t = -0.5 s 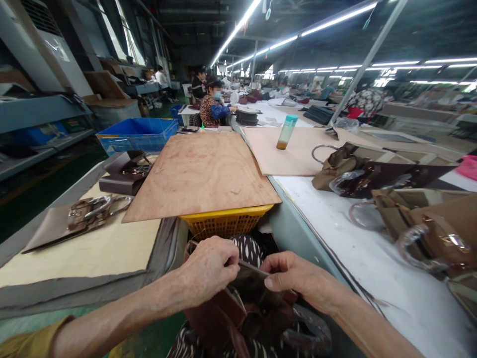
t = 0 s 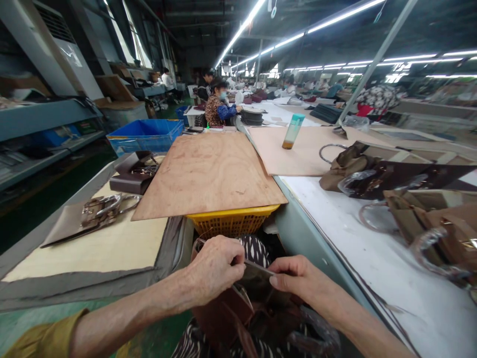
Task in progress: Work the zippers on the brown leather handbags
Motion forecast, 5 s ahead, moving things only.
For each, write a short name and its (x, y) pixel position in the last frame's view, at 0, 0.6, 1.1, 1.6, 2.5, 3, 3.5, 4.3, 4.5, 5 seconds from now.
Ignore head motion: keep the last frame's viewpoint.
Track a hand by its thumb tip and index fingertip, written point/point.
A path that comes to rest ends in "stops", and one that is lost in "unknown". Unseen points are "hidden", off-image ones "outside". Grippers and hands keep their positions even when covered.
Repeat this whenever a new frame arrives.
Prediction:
dark brown leather handbag: (246, 311) (236, 308) (248, 301) (246, 300) (244, 303) (259, 293) (309, 286) (247, 314) (249, 312) (253, 307)
left hand: (237, 266)/(235, 273) (242, 264)/(241, 274) (226, 263)/(232, 260) (239, 260)/(244, 254) (240, 255)/(243, 260) (245, 273)/(247, 234) (274, 272)/(262, 209) (224, 274)/(240, 270) (230, 270)/(238, 274) (234, 269)/(246, 271)
right hand: (270, 282)/(267, 290) (261, 270)/(253, 276) (265, 261)/(263, 268) (265, 261)/(265, 271) (252, 255)/(248, 262) unknown

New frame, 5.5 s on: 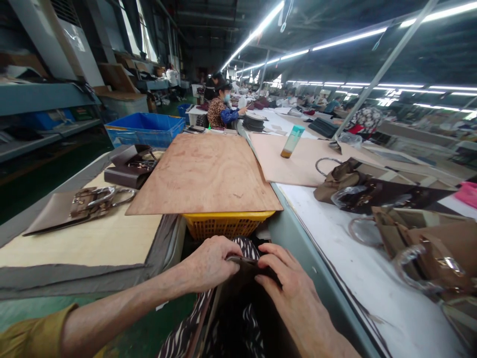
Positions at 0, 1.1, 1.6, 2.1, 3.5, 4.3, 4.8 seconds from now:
dark brown leather handbag: (242, 311) (244, 313) (245, 311) (248, 312) (251, 301) stops
left hand: (234, 268)/(245, 273) (235, 270)/(243, 278) (232, 272)/(244, 278) (231, 274)/(255, 270) (242, 263)/(252, 268) (240, 254)/(241, 262) (238, 254)/(238, 260)
right hand: (265, 275)/(257, 272) (260, 267)/(254, 276) (263, 270)/(261, 271) (267, 276)/(260, 276) (263, 258)/(250, 257) (261, 256)/(245, 254) (258, 254)/(243, 252)

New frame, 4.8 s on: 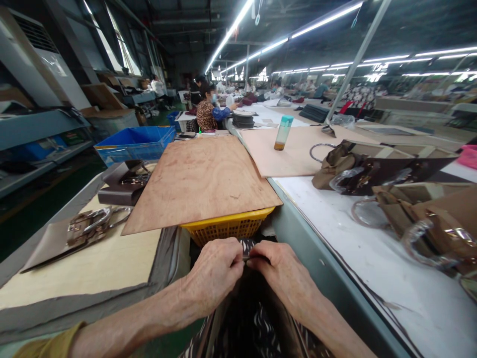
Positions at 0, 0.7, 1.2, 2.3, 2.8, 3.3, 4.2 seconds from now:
dark brown leather handbag: (252, 314) (249, 314) (245, 314) (238, 310) (239, 281) (239, 307) (244, 310)
left hand: (235, 263)/(235, 269) (236, 270)/(234, 276) (237, 275)/(233, 281) (227, 261)/(221, 269) (215, 262)/(222, 245) (210, 287)/(221, 278) (224, 266)/(226, 277)
right hand: (255, 259)/(239, 260) (248, 261)/(241, 267) (242, 264)/(236, 275) (233, 264)/(227, 264) (259, 230)/(252, 231) (272, 279)/(271, 285) (261, 265)/(276, 280)

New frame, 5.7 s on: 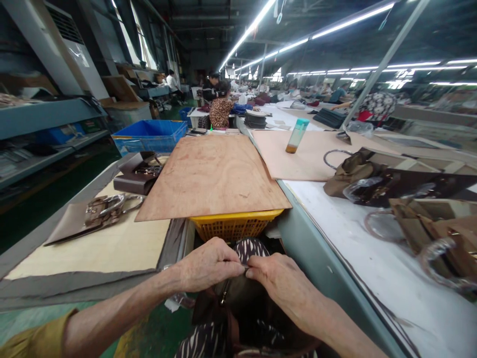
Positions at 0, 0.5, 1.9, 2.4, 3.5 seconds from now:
dark brown leather handbag: (250, 312) (241, 305) (233, 311) (253, 311) (276, 337)
left hand: (240, 269)/(225, 279) (227, 251)/(223, 273) (224, 268)/(224, 285) (234, 271)/(225, 284) (266, 275)/(257, 288)
right hand: (248, 269)/(250, 282) (250, 267)/(254, 283) (237, 270)/(245, 289) (273, 270)/(283, 288) (276, 288)/(261, 269)

